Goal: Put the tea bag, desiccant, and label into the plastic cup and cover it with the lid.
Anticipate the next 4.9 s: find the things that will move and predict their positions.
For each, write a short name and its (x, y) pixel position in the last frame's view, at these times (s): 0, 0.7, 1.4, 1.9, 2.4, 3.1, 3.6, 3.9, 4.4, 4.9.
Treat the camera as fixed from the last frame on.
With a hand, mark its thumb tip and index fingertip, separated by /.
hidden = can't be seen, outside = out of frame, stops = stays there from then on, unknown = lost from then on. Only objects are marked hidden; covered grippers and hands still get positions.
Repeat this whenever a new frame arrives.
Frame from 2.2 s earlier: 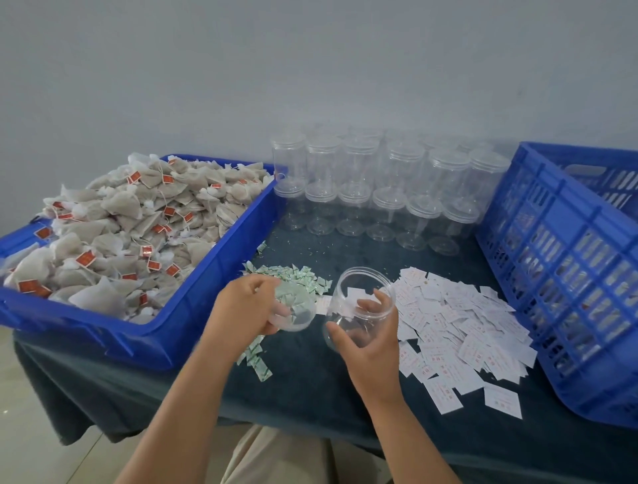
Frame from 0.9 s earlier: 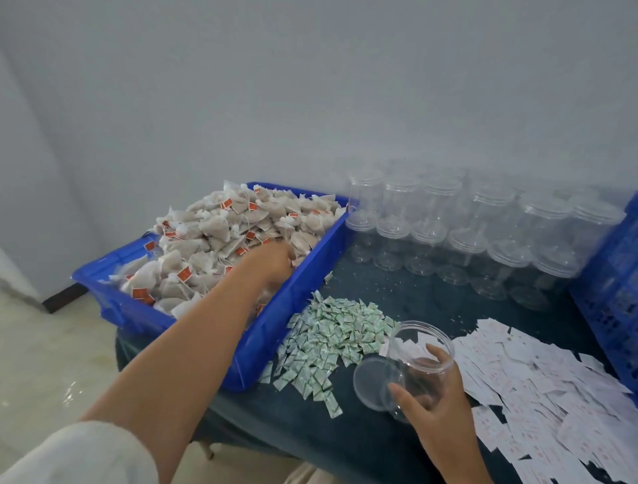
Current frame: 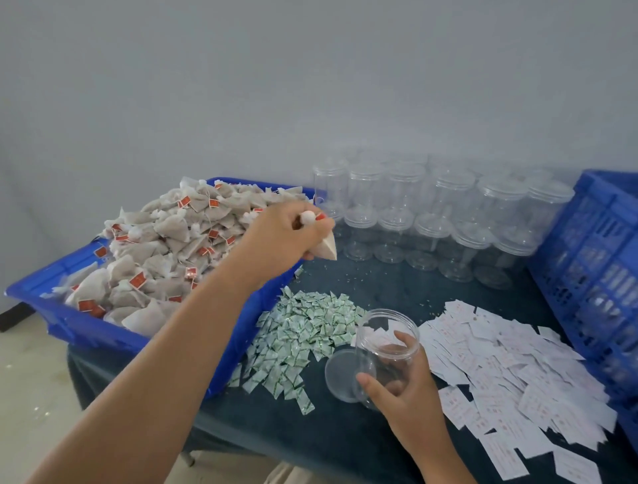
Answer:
tea bag with red tag: (320, 236) (392, 374) (391, 374) (392, 374) (393, 374) (398, 376) (398, 377) hidden hidden hidden
bunch of tea bags with red tags: hidden hidden (244, 254) (254, 238) (374, 284) (371, 302) (390, 333) (376, 369) stops
left hand: (330, 221)/(327, 229) (273, 269)/(259, 271) (234, 252)/(233, 261) (244, 250)/(241, 237) (362, 254)/(378, 262) (386, 292)/(376, 284) (390, 324)/(406, 293) (381, 342)/(381, 359) (235, 256)/(239, 249) (227, 256)/(213, 281)

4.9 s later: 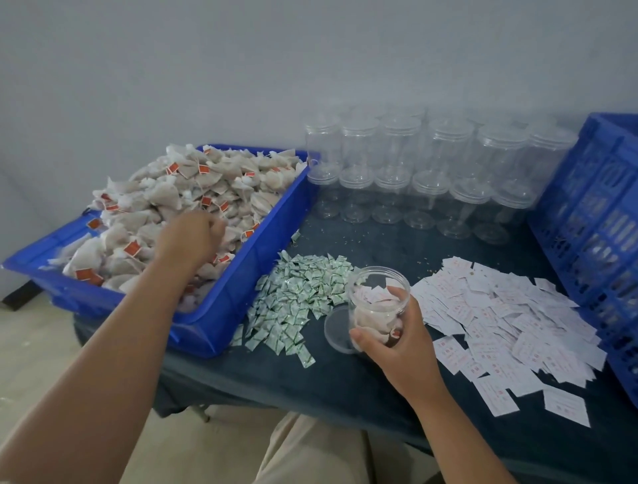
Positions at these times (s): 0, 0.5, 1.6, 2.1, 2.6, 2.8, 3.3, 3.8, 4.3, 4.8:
clear plastic cup: (377, 308) (376, 307) (377, 307) (377, 307) (379, 312) (382, 312) (401, 298) (404, 298) (400, 301) (389, 306)
bunch of tea bags with red tags: (375, 319) (374, 317) (376, 322) (377, 322) (377, 325) (381, 325) (397, 313) (402, 314) (398, 315) (387, 318)
tea bag with red tag: (213, 226) (350, 225) (379, 312) (379, 313) hidden hidden hidden hidden hidden hidden
small green desiccant packet: hidden hidden hidden (289, 300) (376, 290) (381, 299) (416, 294) (421, 293) (410, 296) (400, 299)
white paper label: hidden hidden hidden hidden hidden hidden hidden hidden (374, 281) (390, 291)
left hand: (219, 221)/(207, 246) (379, 233)/(362, 233) (307, 305)/(304, 305) (297, 289)/(299, 276) (384, 285)/(382, 287) (381, 284)/(387, 286) (375, 284)/(382, 285) (386, 292)/(381, 288) (380, 272)/(387, 278) (389, 292)/(387, 284)
right hand: (352, 332)/(385, 289) (351, 333)/(384, 290) (351, 334)/(383, 290) (353, 332)/(385, 290) (346, 334)/(382, 290) (350, 330)/(384, 290) (372, 314)/(411, 285) (376, 311)/(416, 285) (372, 314)/(412, 285) (360, 321)/(399, 284)

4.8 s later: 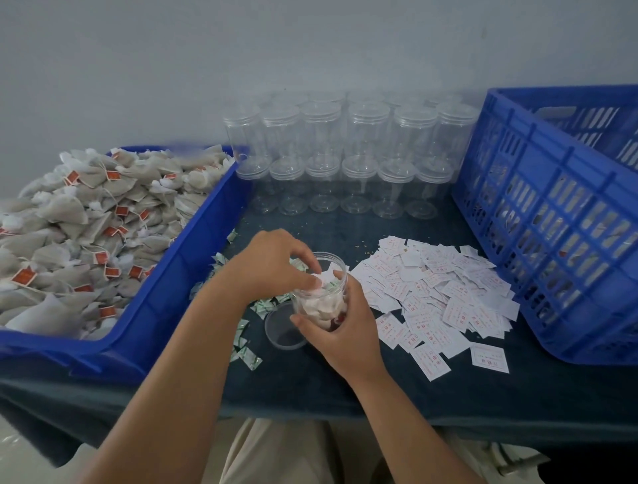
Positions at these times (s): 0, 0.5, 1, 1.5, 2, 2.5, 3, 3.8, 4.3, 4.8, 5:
clear plastic cup: (322, 294) (321, 291) (326, 300) (315, 309) (311, 331) (316, 334) (323, 314) (317, 316) (350, 294) outside outside
clear plastic lid: (286, 327) (287, 327) (270, 293) (307, 294) (308, 293) (316, 292) (318, 284) (313, 282) (354, 268) outside outside
bunch of tea bags with red tags: (321, 307) (323, 307) (324, 314) (314, 309) (312, 329) (317, 334) (318, 329) (320, 320) (348, 305) outside outside
left hand: (320, 281)/(318, 273) (294, 317)/(276, 309) (270, 287)/(269, 290) (342, 332)/(326, 267) (335, 293)/(339, 285) (349, 294)/(346, 287) (359, 307)/(324, 241) (322, 295)/(309, 243) (318, 267)/(346, 265) outside/(618, 103) outside
right hand: (293, 315)/(331, 271) (296, 313)/(334, 269) (302, 317)/(333, 275) (283, 338)/(307, 291) (293, 330)/(305, 287) (296, 334)/(306, 294) (293, 331)/(308, 288) (298, 326)/(313, 282) (323, 295)/(373, 234) outside outside

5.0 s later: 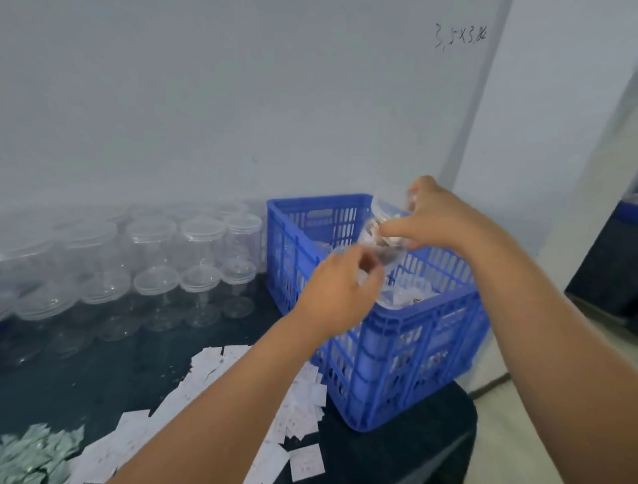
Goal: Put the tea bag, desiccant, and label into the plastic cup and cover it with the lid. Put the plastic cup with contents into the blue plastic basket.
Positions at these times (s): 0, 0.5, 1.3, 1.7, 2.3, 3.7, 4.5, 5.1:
clear plastic cup: (385, 237) (379, 257) (378, 272) (384, 285) hidden hidden hidden hidden
clear plastic lid: (393, 212) (380, 233) (381, 255) (388, 276) hidden hidden hidden hidden
bunch of tea bags with red tags: (382, 247) (378, 264) hidden hidden hidden hidden hidden hidden
clear plastic cup: (30, 271) (30, 271) (30, 271) (30, 271) (30, 271) (32, 270) outside outside
clear plastic lid: (17, 245) (17, 245) (17, 245) (17, 245) (17, 245) (18, 246) outside outside
left hand: (378, 266)/(378, 275) (371, 283)/(358, 306) (370, 285)/(358, 308) (370, 285)/(359, 309) (362, 302)/(351, 288) (41, 267)/(7, 251) outside/(21, 474) outside/(75, 468)
right hand: (376, 231)/(409, 200) (369, 254)/(386, 233) (383, 272)/(380, 246) (376, 280)/(383, 273) (277, 266)/(280, 271) outside outside/(61, 475) outside

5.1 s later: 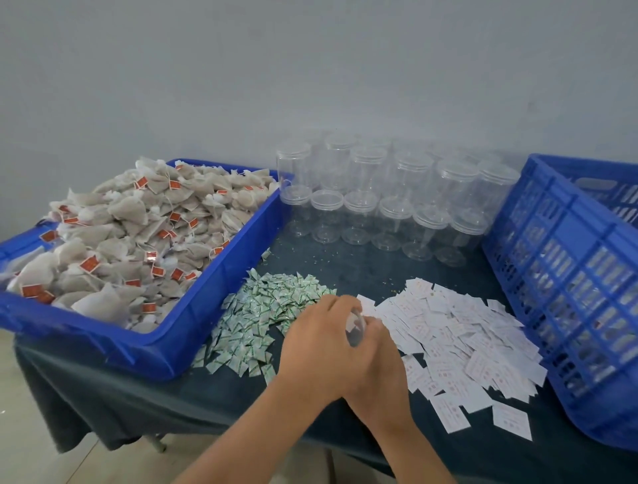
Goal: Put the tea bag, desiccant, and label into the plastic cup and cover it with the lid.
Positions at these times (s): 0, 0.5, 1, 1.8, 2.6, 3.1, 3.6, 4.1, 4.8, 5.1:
clear plastic cup: (354, 334) (355, 347) (391, 337) (352, 341) (349, 337) (353, 339) (356, 338) (363, 337) (368, 338) (370, 337)
clear plastic lid: (351, 325) (350, 336) (319, 314) (331, 350) stops
bunch of tea bags with red tags: hidden hidden hidden hidden hidden hidden hidden hidden (187, 272) (182, 237)
left hand: (381, 321)/(365, 306) (377, 358)/(357, 302) (307, 295)/(313, 305) (225, 232)/(230, 241) (168, 264)/(133, 210) (211, 257)/(210, 251) (200, 276)/(203, 256) (169, 184)/(170, 185) (176, 277)/(184, 261) (179, 248)/(183, 238)
right hand: (329, 351)/(345, 330) (326, 364)/(354, 323) (353, 345)/(403, 317) (333, 360)/(376, 318) (334, 360)/(373, 320) (337, 356)/(375, 320) (339, 354)/(376, 320) (342, 351)/(377, 319) stops

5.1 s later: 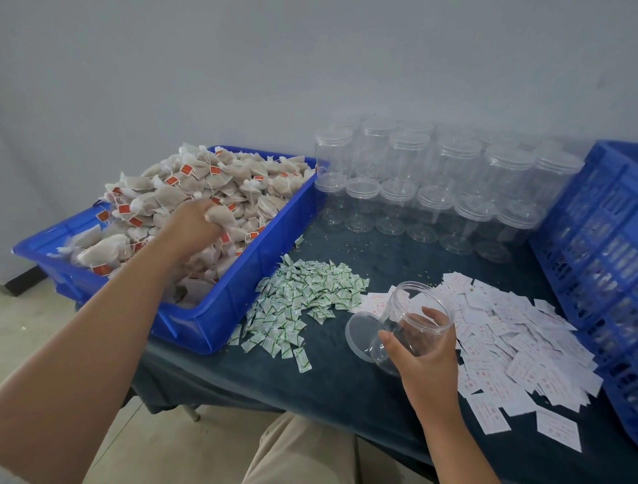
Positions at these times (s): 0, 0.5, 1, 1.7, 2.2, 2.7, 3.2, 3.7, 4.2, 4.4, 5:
clear plastic cup: (412, 326) (412, 327) (397, 328) (402, 333) (406, 338) (399, 332) (399, 329) (397, 327) (398, 327) (399, 328) (421, 325)
bunch of tea bags with red tags: (221, 220) (237, 187) (367, 213) (388, 293) (400, 307) (400, 328) (397, 340) (394, 339) (393, 340) (394, 340) (417, 340)
small green desiccant packet: hidden hidden hidden hidden hidden hidden hidden hidden hidden (306, 307) (390, 259)
left hand: (219, 230)/(223, 221) (244, 188)/(240, 184) (380, 204)/(376, 195) (414, 293)/(403, 282) (438, 308)/(416, 288) (448, 245)/(436, 280) (403, 278)/(445, 291) (395, 258)/(402, 257) (316, 342)/(305, 343) (326, 303)/(315, 307) (390, 256)/(394, 273)
right hand: (374, 338)/(415, 307) (377, 341)/(414, 308) (363, 346)/(405, 306) (370, 341)/(408, 308) (368, 339)/(408, 308) (363, 347)/(408, 305) (365, 342)/(410, 308) (364, 344)/(410, 305) (366, 347)/(408, 308) (365, 347)/(408, 308) (383, 335)/(434, 310)

